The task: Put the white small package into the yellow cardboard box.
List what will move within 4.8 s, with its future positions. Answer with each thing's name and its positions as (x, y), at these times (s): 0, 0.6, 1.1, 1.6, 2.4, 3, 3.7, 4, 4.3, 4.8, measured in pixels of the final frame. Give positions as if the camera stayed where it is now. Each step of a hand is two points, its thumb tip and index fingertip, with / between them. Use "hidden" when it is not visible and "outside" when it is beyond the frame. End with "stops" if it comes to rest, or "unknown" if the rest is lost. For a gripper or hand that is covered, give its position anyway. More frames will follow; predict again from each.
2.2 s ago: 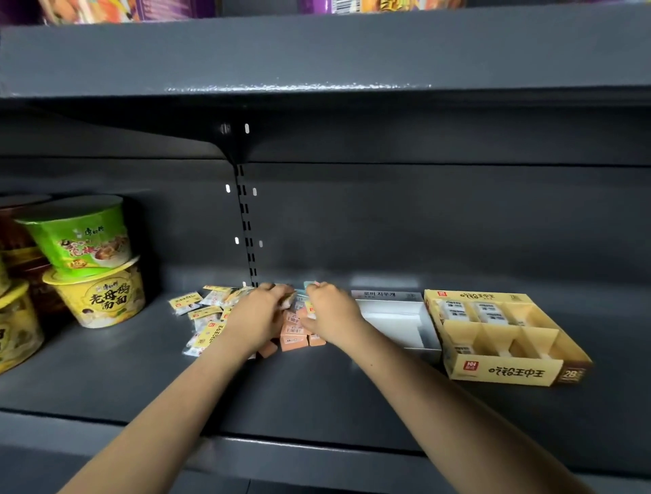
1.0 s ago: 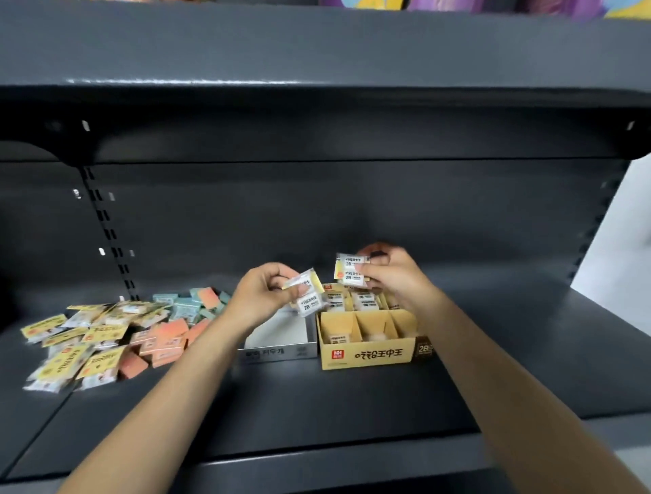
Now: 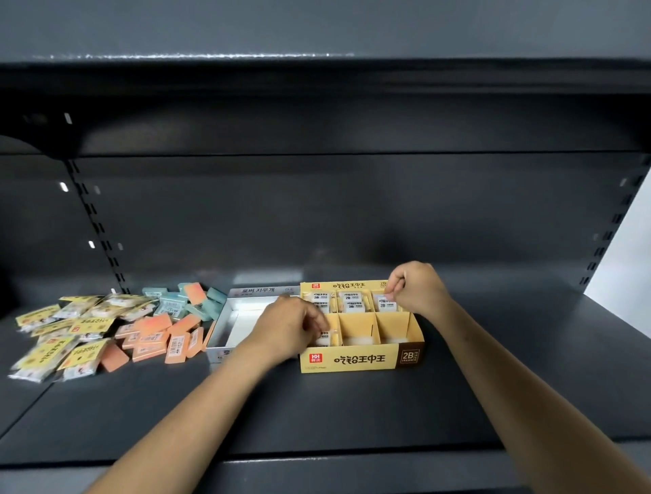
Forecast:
white small package: hidden hidden hidden (24, 359) (21, 331) (184, 293) (321, 319) (319, 332) stops
white small package: (83, 359) (83, 359) (83, 359) (83, 359) (80, 342) (253, 267) (390, 284) (388, 299) stops
left hand: (314, 330)/(328, 331) (226, 299)/(237, 300) (81, 314)/(90, 314) (33, 365)/(38, 342) (40, 330)/(21, 340) (188, 287)/(188, 282) (317, 308)/(317, 310) (316, 325)/(317, 323) (303, 326)/(323, 327) (236, 309)/(267, 305)
right hand: (389, 292)/(384, 294) (348, 269)/(332, 272) (230, 286)/(210, 291) (95, 339)/(86, 341) (95, 344)/(93, 352) (257, 266)/(256, 256) (392, 276)/(388, 272) (385, 289)/(381, 291) (395, 290)/(381, 295) (363, 269)/(342, 271)

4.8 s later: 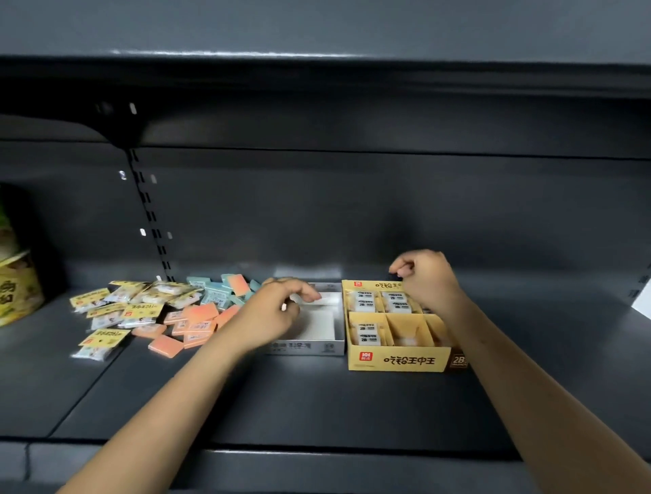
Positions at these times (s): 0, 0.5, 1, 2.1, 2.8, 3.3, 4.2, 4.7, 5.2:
white small package: (100, 343) (100, 343) (100, 343) (88, 339) (300, 294) (374, 324) (370, 331) stops
white small package: hidden hidden (134, 313) (151, 287) (364, 264) (440, 282) (435, 303) stops
left hand: (289, 304)/(321, 302) (143, 297)/(169, 291) (93, 334)/(104, 319) (86, 339)/(99, 332) (290, 283)/(294, 281) (365, 306)/(372, 306) (362, 321)/(366, 312) (214, 294)/(221, 294) (108, 321)/(95, 307)
right hand: (412, 270)/(390, 271) (256, 277)/(241, 283) (163, 298)/(149, 304) (159, 291)/(142, 264) (366, 258)/(377, 250) (440, 278)/(435, 264) (419, 274)/(420, 267) (282, 276)/(276, 278) (190, 287)/(181, 288)

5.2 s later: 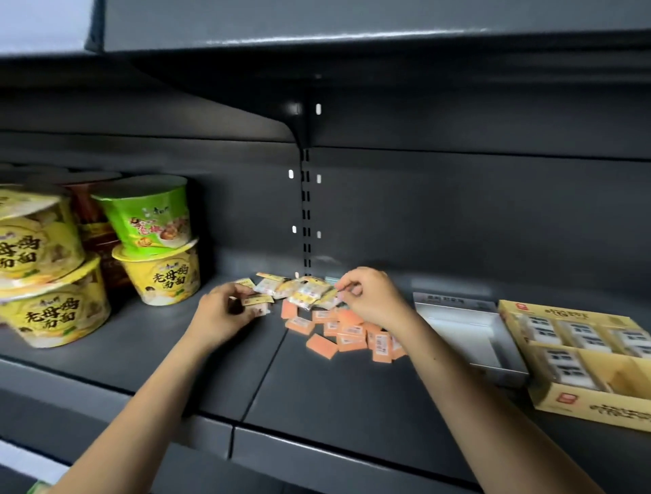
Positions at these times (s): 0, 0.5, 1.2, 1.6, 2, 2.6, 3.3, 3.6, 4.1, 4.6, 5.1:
white small package: (256, 304) (260, 305) (245, 289) (355, 276) (567, 325) (619, 379) (608, 381) stops
white small package: (330, 297) (330, 302) (357, 272) (501, 277) outside outside outside outside outside hidden hidden
left hand: (264, 312)/(254, 297) (270, 313)/(261, 289) (256, 298)/(249, 290) (347, 268)/(340, 265) (565, 319)/(562, 308) (631, 370)/(623, 371) (590, 330)/(614, 341) (554, 313)/(582, 326) (510, 293)/(538, 304) (385, 286)/(397, 294) (280, 277)/(292, 282)
right hand: (343, 289)/(333, 288) (326, 303)/(323, 290) (363, 264)/(361, 273) (509, 262)/(506, 259) outside outside outside outside outside (500, 286)/(515, 307) (376, 274)/(392, 295)

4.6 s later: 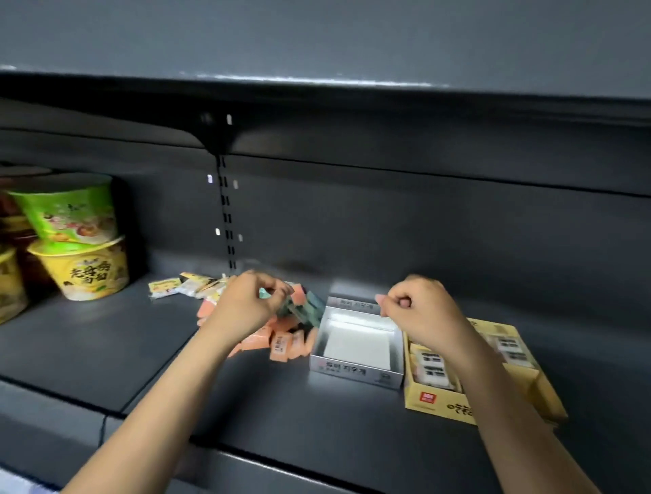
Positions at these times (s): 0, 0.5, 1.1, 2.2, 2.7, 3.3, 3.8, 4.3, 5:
white small package: (165, 287) (168, 287) (173, 286) (263, 275) (421, 318) (484, 383) (479, 385) stops
white small package: hidden hidden (229, 284) (310, 277) (501, 333) (535, 387) (523, 395) stops
left hand: (282, 288)/(293, 296) (188, 276)/(199, 281) (173, 298)/(176, 280) (259, 270)/(258, 258) (416, 318)/(425, 298) (482, 369)/(484, 374) (461, 350)/(473, 361) (389, 317)/(397, 325) (215, 283)/(218, 285)
right hand: (378, 292)/(394, 312) (273, 276)/(287, 297) (226, 284)/(239, 286) (311, 272)/(317, 273) (505, 317)/(495, 304) (547, 368)/(554, 384) (535, 381)/(546, 390) (480, 335)/(487, 349) (288, 279)/(297, 292)

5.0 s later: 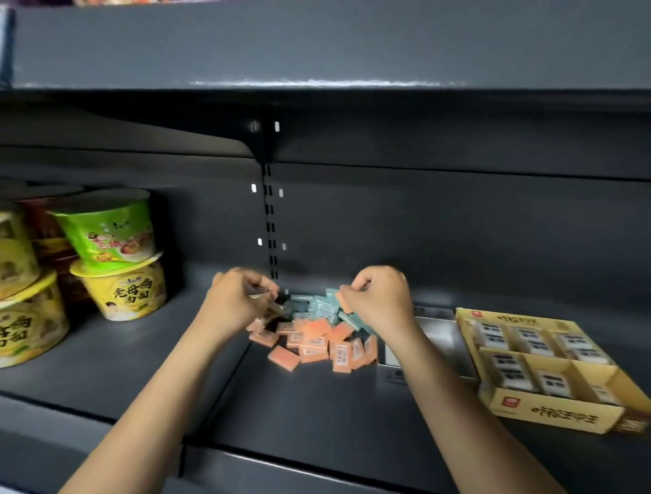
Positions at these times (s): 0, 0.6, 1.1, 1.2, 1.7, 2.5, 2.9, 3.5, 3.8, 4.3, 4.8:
white small package: (231, 300) (230, 301) (229, 303) (226, 303) (306, 283) (561, 349) (568, 376) (565, 379) (564, 382) stops
white small package: (267, 313) (258, 311) (258, 311) (262, 308) (363, 282) (632, 338) (622, 365) (625, 377) (627, 382) (629, 382) (609, 387)
left hand: (270, 296)/(277, 299) (228, 313)/(232, 292) (223, 312)/(226, 307) (221, 307)/(226, 304) (313, 290)/(311, 284) (570, 337)/(561, 336) (580, 350)/(570, 364) (574, 363)/(573, 360) (567, 365)/(567, 368) (561, 367)/(565, 365) (516, 361)/(535, 360)
right hand: (347, 288)/(356, 300) (263, 304)/(274, 311) (263, 314)/(271, 316) (273, 314)/(273, 314) (363, 287)/(362, 279) (631, 337)/(628, 321) (621, 363)/(622, 342) (621, 368)/(619, 348) (622, 371)/(613, 352) (622, 369)/(613, 351) (600, 368)/(597, 363)

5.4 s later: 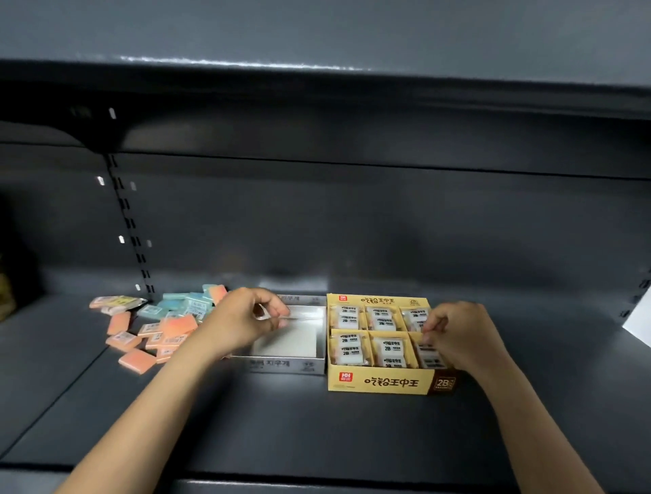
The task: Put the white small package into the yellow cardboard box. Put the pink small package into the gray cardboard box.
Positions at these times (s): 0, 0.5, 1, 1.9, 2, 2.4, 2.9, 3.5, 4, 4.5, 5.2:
white small package: (124, 304) (112, 303) (101, 302) (138, 271) (165, 266) (321, 279) (443, 329) (438, 347) (431, 353) (430, 352) hidden
left hand: (286, 323)/(289, 319) (124, 307)/(123, 303) (75, 312)/(76, 301) (115, 294)/(116, 286) (140, 288)/(144, 280) (301, 281)/(313, 273) (403, 307)/(412, 292) (365, 303)/(381, 299) (359, 302)/(374, 296) (354, 336)/(369, 332) (359, 346)/(360, 336)
right hand: (419, 332)/(420, 335) (269, 297)/(269, 298) (141, 292)/(134, 299) (147, 268)/(143, 260) (176, 260)/(173, 249) (326, 270)/(337, 266) (449, 325)/(465, 341) (444, 337)/(455, 335) (439, 341)/(450, 356) (439, 338)/(431, 331) (394, 349)/(380, 334)

